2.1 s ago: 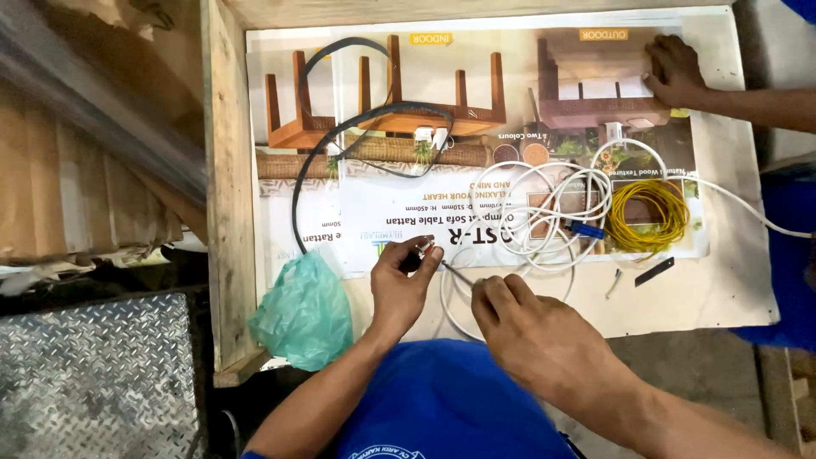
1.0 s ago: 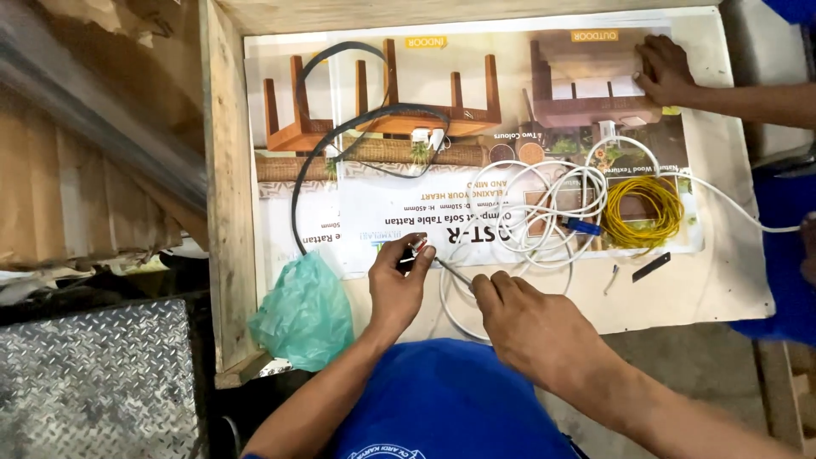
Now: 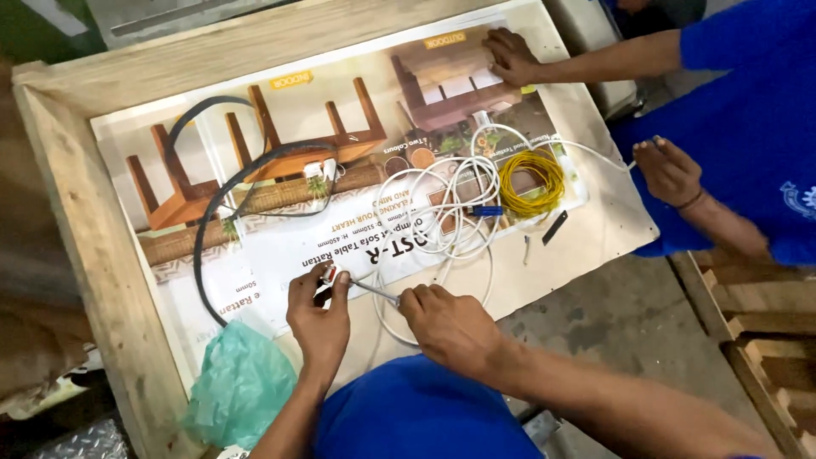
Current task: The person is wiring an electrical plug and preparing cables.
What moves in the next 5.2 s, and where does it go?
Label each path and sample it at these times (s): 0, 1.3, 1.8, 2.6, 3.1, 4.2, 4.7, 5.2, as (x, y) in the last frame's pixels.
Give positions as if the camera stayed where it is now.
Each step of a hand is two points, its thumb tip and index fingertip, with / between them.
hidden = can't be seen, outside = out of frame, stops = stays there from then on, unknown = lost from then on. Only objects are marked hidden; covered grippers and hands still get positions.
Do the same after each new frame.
white electrical plug with cord: (329, 278) (337, 276) (339, 278) (365, 287) (359, 297) (358, 299) (353, 301) (353, 306)
screwdriver: (390, 298) (393, 301) (394, 296) (383, 269) (414, 286) (392, 313) (398, 314) (402, 320)
left hand: (345, 277)/(328, 263) (354, 277)/(338, 261) (356, 279)/(341, 263) (363, 295)/(350, 282) (360, 311)/(353, 290) (366, 313)/(358, 293) (363, 313)/(350, 292) (364, 318)/(350, 294)
right hand: (418, 319)/(414, 305) (406, 319)/(408, 307) (404, 305)/(413, 300) (384, 297)/(378, 269) (431, 301)/(412, 275) (422, 349)/(399, 313) (434, 342)/(406, 312) (434, 351)/(411, 315)

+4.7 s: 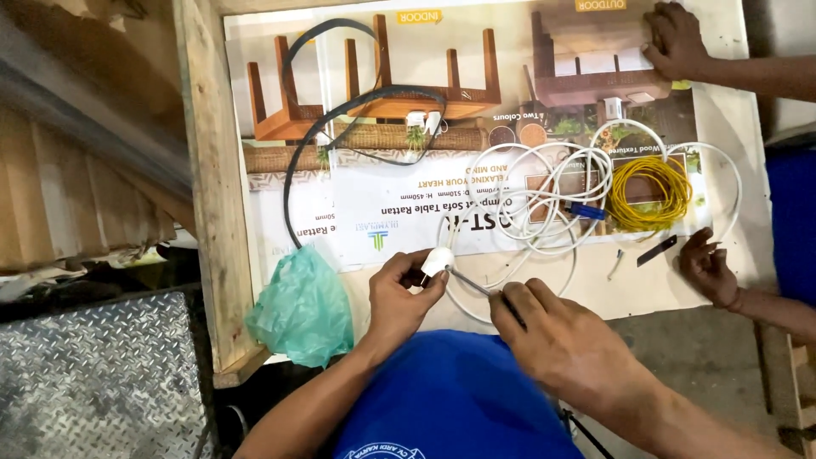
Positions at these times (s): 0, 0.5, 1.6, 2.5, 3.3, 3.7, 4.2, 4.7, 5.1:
right hand: (517, 333)/(497, 293) (514, 341)/(501, 299) (523, 321)/(503, 281) (520, 333)/(506, 298) (494, 305)/(498, 294) (503, 294)/(502, 296) (496, 292)/(497, 305) (494, 302)/(499, 301) (500, 313)/(489, 279)

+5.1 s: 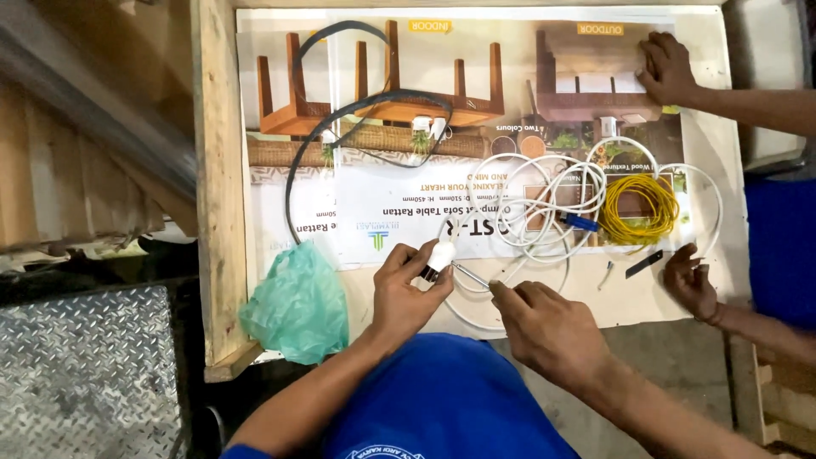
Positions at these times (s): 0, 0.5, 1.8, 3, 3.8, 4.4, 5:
right hand: (507, 314)/(497, 280) (505, 315)/(497, 283) (523, 323)/(490, 271) (502, 318)/(486, 281) (498, 310)/(486, 291) (508, 309)/(488, 271) (497, 294)/(483, 289)

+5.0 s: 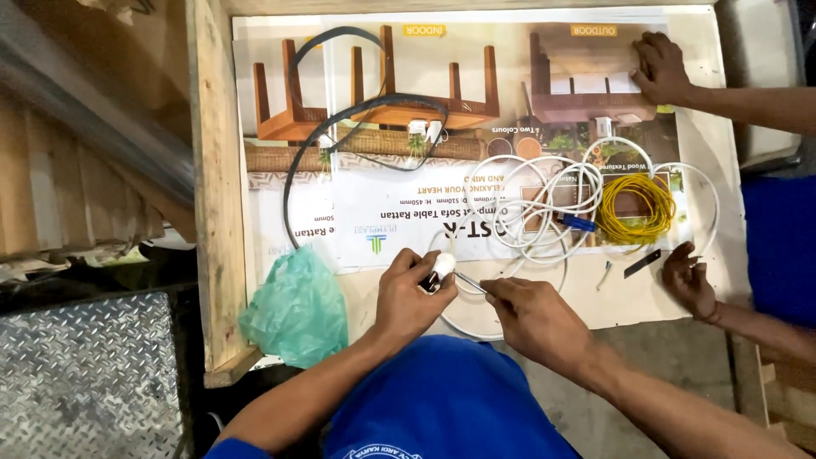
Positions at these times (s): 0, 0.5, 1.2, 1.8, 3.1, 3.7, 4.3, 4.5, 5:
white electrical plug with cord: (442, 265) (427, 238) (482, 271) (432, 228) (370, 181) stops
screwdriver: (486, 292) (490, 274) (485, 194) stops
left hand: (450, 278)/(439, 252) (434, 253)/(423, 226) (464, 280)/(462, 241) (425, 222)/(420, 202) (429, 249)/(421, 236) (417, 251)/(407, 239) (415, 247)/(405, 234) (415, 248)/(405, 233) (425, 245)/(420, 234)
right hand: (492, 295)/(479, 290) (499, 284)/(491, 273) (467, 289)/(482, 239) (475, 303)/(489, 272) (596, 298)/(596, 288) (585, 287)/(590, 287) (568, 298)/(578, 281) (579, 297)/(574, 298) (558, 305)/(561, 296)

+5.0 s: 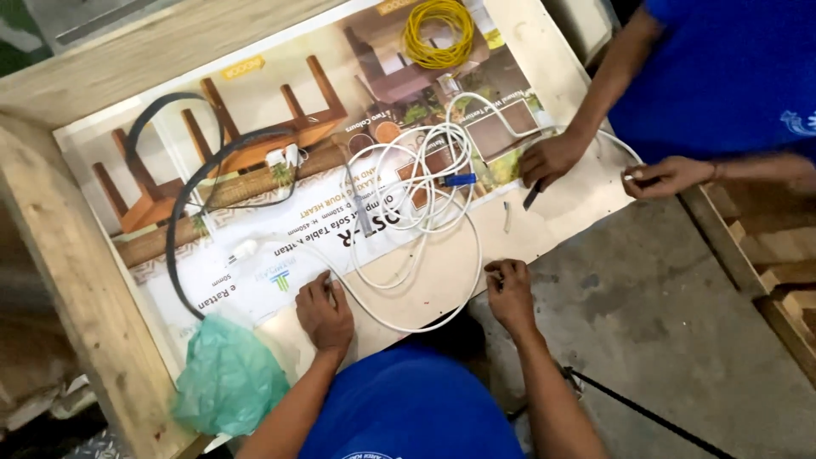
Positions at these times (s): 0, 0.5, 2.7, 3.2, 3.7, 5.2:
right hand: (488, 279)/(488, 270) (492, 271)/(497, 253) (482, 256)/(485, 246) (482, 237)/(475, 241) (479, 271)/(488, 254) (491, 271)/(506, 263)

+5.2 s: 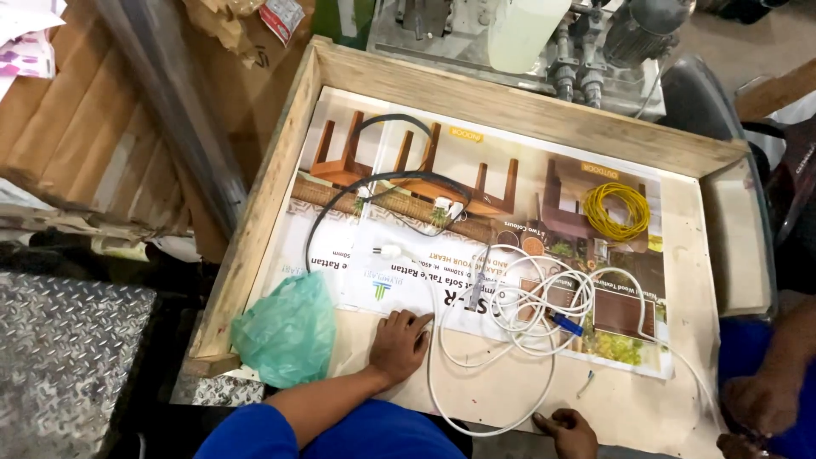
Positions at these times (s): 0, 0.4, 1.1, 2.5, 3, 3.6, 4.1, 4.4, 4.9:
white electrical plug with cord: (390, 251) (390, 251) (448, 283) (521, 357) (500, 385) (514, 380) (526, 384) (527, 389) (523, 370)
left hand: (427, 334)/(431, 313) (406, 298)/(403, 279) (452, 304)/(456, 271) (507, 355)/(517, 332) (501, 369)/(514, 350) (501, 377)/(521, 361) (519, 383)/(537, 362) (519, 383)/(537, 367) (515, 356)/(527, 348)
right hand: (538, 417)/(554, 421) (542, 418)/(557, 420) (550, 387)/(559, 387) (504, 383)/(528, 366) (521, 390)/(518, 361) (527, 391)/(531, 382) (535, 396)/(548, 391) (534, 398)/(550, 392) (517, 396)/(539, 369)

